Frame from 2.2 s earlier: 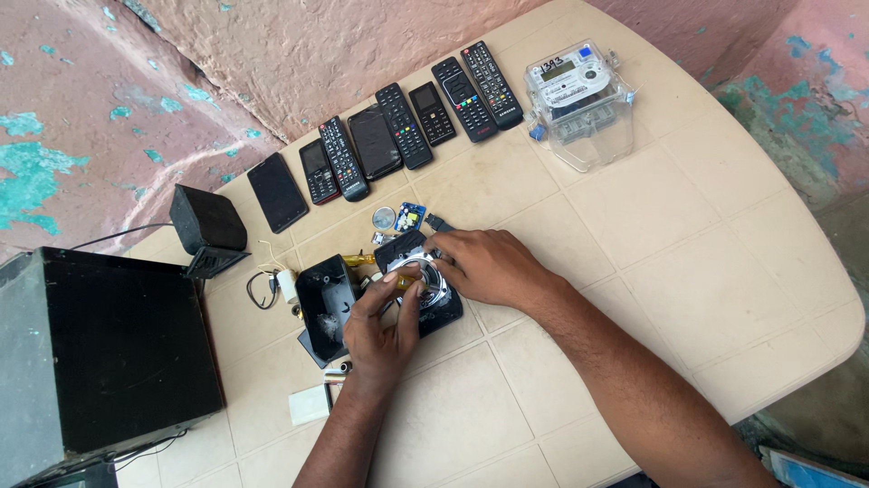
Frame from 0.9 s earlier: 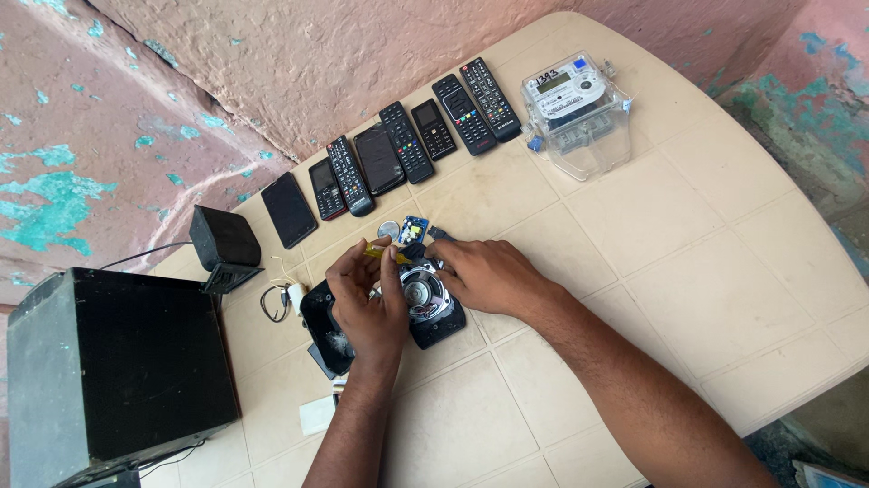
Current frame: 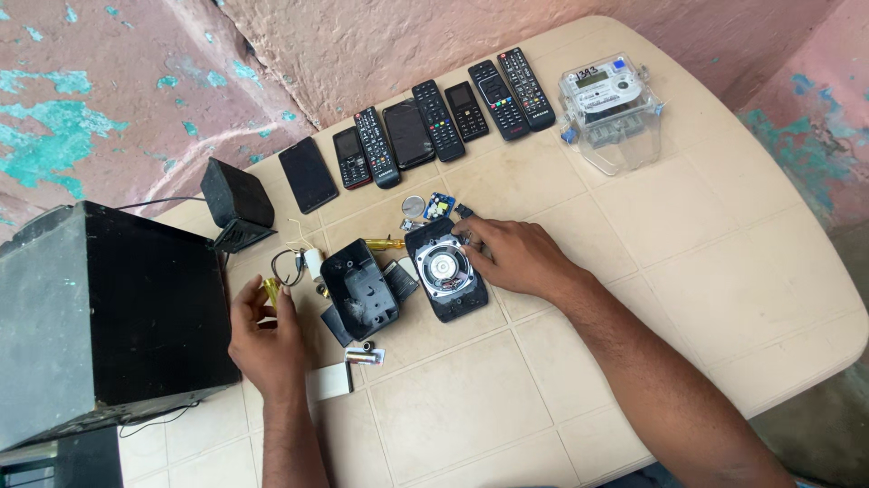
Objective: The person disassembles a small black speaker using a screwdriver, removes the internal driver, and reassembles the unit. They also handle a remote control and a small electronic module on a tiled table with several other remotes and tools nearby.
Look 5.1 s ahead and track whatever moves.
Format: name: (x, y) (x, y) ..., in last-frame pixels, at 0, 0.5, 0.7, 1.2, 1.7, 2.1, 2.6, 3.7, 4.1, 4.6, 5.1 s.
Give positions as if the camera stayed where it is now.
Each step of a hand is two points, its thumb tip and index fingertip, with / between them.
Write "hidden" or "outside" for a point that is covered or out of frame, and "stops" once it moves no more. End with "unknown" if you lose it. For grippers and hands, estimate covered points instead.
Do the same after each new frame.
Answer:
yellow-handled screwdriver: (273, 293) (290, 303) (291, 307) (294, 318) stops
black speaker rear housing: (360, 289) (360, 289) (360, 289) (337, 300) (337, 305) (362, 308) (407, 280) (422, 274) (422, 282) (415, 287) (416, 278)
speaker front panel with driver: (445, 270) (442, 271) (442, 270) (436, 271) (430, 276) (434, 282) (444, 269) (456, 289) (456, 276) (424, 288) (448, 273)
left hand: (282, 290)/(259, 275) (295, 302)/(283, 295) (293, 299)/(285, 295) (319, 311)/(314, 327) (321, 324)/(306, 319) (353, 316)/(332, 299) (423, 302)/(377, 245) (448, 332)/(393, 241) (449, 338)/(386, 246) (405, 300)/(377, 251) (440, 345)/(384, 253)
right hand: (466, 252)/(462, 229) (462, 252)/(468, 220) (459, 248)/(471, 221) (433, 284)/(457, 229) (431, 309)/(448, 224) (433, 277)/(446, 237) (452, 297)/(438, 236) (436, 273)/(446, 239) (439, 294)/(440, 236) (435, 304)/(424, 234) (428, 301)/(431, 221)

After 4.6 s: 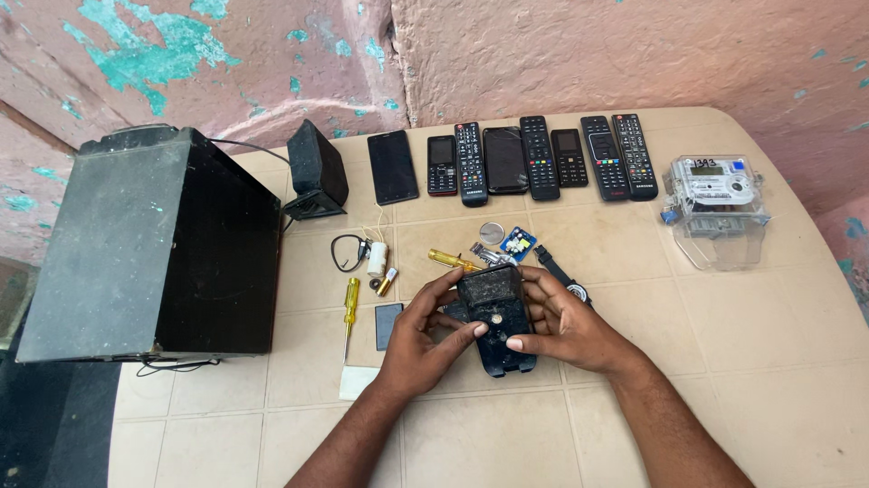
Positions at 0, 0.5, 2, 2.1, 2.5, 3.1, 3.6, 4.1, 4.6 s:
black speaker rear housing: (497, 320) (501, 313) (517, 317) (517, 317) (518, 315) (514, 317) stops
speaker front panel with driver: (500, 323) (532, 316) (544, 327) (545, 329) (549, 326) (545, 329) (547, 329) (547, 331) (541, 325)
left hand: (480, 329)/(462, 269) (505, 387)/(480, 277) (465, 261)/(452, 259) (462, 262)/(451, 259) (470, 249)/(459, 246) (513, 289)/(516, 276) (518, 285)/(526, 264) (513, 285)/(518, 257) (440, 288)/(441, 257)
right hand: (509, 342)/(507, 266) (503, 337)/(518, 255) (528, 322)/(540, 265) (528, 322)/(540, 265) (530, 319)/(543, 263) (528, 313)/(535, 262) (529, 308)/(534, 262) (529, 309)/(532, 264) (525, 331)/(526, 266)

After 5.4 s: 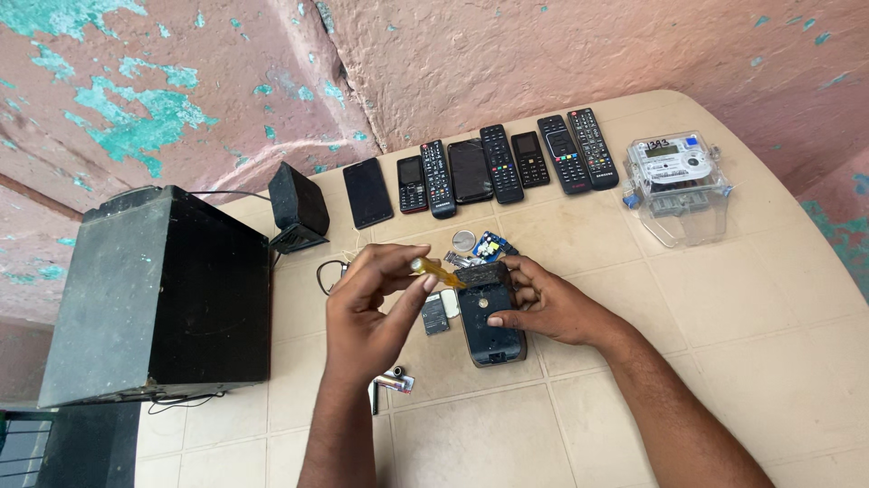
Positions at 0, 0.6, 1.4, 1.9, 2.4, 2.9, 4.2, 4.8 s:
amber-handled tester screwdriver: (439, 272) (471, 274) (487, 282) (495, 281) (493, 289) (496, 291) (490, 279) (495, 285)
left hand: (428, 281)/(423, 252) (461, 288)/(462, 253) (475, 291)/(466, 269) (476, 289)/(475, 264) (479, 298)/(477, 272) (481, 298)/(481, 278) (472, 290)/(468, 270) (478, 292)/(472, 276)

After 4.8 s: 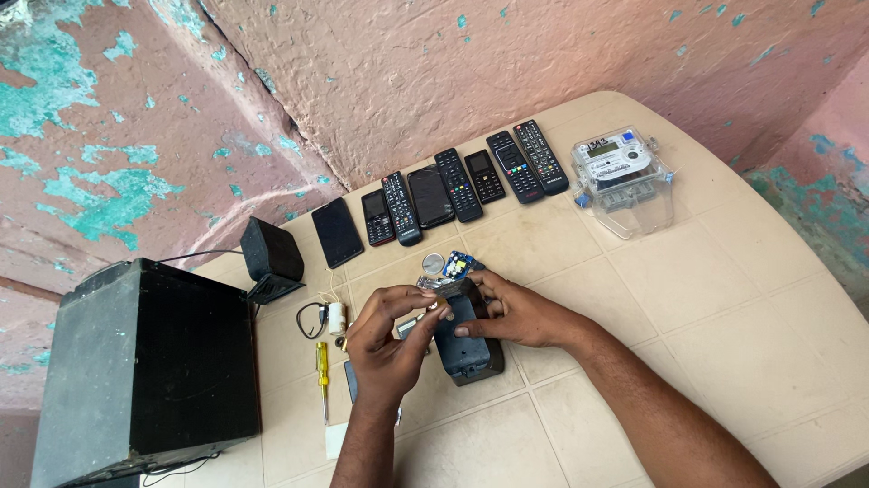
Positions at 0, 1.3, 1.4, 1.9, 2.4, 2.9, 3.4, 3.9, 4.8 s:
amber-handled tester screwdriver: (439, 306) (431, 298) (432, 295) (431, 296) (429, 295) (405, 297) (379, 294) stops
black speaker rear housing: (466, 333) (463, 331) (463, 332) (463, 332) (462, 330) (460, 333) (459, 306) (440, 300) (436, 317)
speaker front panel with driver: (493, 338) (490, 337) (492, 338) (491, 339) (489, 336) (489, 337) (485, 305) (416, 300) (413, 328)
left hand: (441, 313)/(431, 300) (432, 308)/(417, 285) (429, 308)/(418, 285) (432, 311)/(423, 293) (435, 306)/(424, 291) (403, 300)/(387, 290) (373, 284)/(359, 270) (448, 306)/(420, 267) (430, 319)/(416, 275)
right hand: (462, 330)/(462, 278) (461, 329)/(464, 278) (461, 328)/(465, 276) (461, 329)/(466, 277) (461, 329)/(463, 277) (458, 331)/(468, 277) (460, 316)/(472, 258) (445, 354)/(453, 264) (454, 343)/(444, 276)

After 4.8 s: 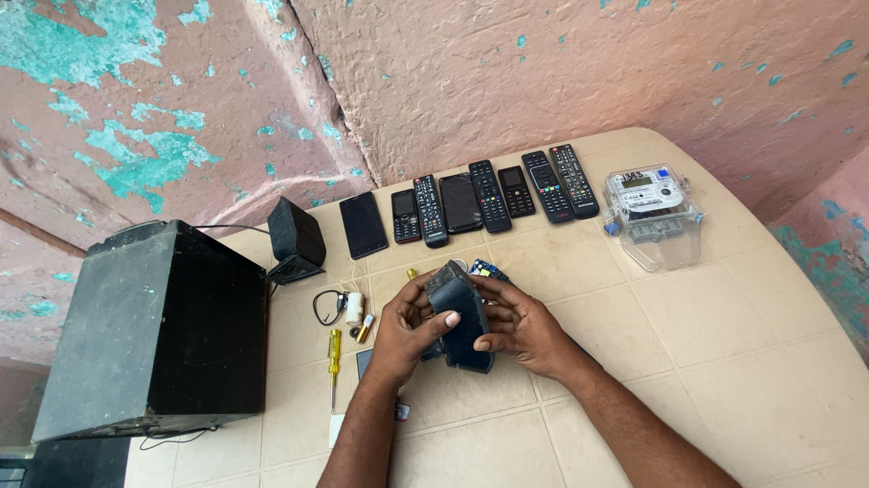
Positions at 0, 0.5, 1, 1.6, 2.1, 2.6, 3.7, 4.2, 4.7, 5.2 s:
yellow-handled screwdriver: (334, 361) (334, 361) (335, 345) (368, 290) (415, 298) (420, 295) (442, 325) (448, 325) (437, 325) (444, 320)
black speaker rear housing: (460, 317) (464, 309) (471, 311) (463, 317) (471, 309) (487, 301) (488, 307) (494, 301) (486, 305) (486, 304)
speaker front panel with driver: (436, 325) (448, 315) (472, 315) (464, 321) (492, 307) (512, 306) (511, 302) stops
left hand: (456, 318)/(443, 274) (475, 308)/(435, 281) (343, 348)/(319, 341) (379, 299)/(356, 260) (426, 309)/(408, 281) (433, 297)/(424, 292) (443, 326)/(459, 332) (445, 320)/(466, 330) (453, 320)/(442, 319) (438, 314)/(449, 337)
right hand: (478, 345)/(471, 279) (458, 361)/(469, 288) (476, 338)/(463, 283) (477, 349)/(456, 283) (477, 339)/(470, 286) (496, 294)/(487, 263) (493, 317)/(484, 269) (500, 312)/(489, 266) (495, 305)/(483, 265) (491, 313)/(481, 269)

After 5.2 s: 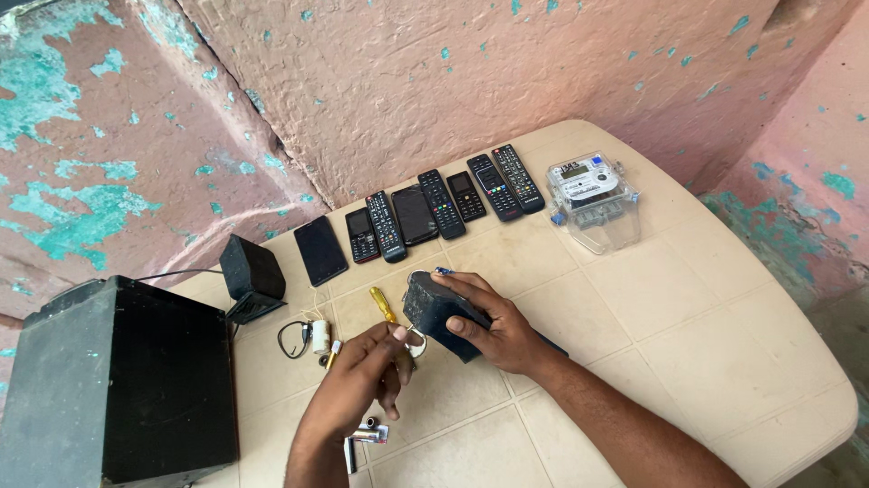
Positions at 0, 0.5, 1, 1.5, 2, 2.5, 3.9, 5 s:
yellow-handled screwdriver: (405, 336) (408, 329) (403, 332) (378, 367) (391, 340) (384, 346) (345, 372) (345, 372)
black speaker rear housing: (444, 314) (447, 311) (444, 309) (441, 315) (442, 318) (449, 311) (439, 323) (466, 306)
speaker front panel with driver: (464, 305) (469, 303) (465, 300) (459, 304) (460, 306) (468, 299) (443, 312) (469, 308)
left hand: (398, 331)/(412, 352) (412, 335)/(412, 338) (403, 335)/(420, 350) (397, 330)/(419, 350) (404, 336)/(417, 349) (393, 342)/(413, 352) (392, 309)/(435, 301) (418, 372)/(423, 364)
right hand: (448, 323)/(435, 280) (451, 308)/(438, 273) (449, 312)/(438, 273) (444, 320)/(432, 278) (446, 311)/(434, 278) (455, 300)/(446, 274) (432, 355)/(422, 305) (489, 265)/(438, 276)

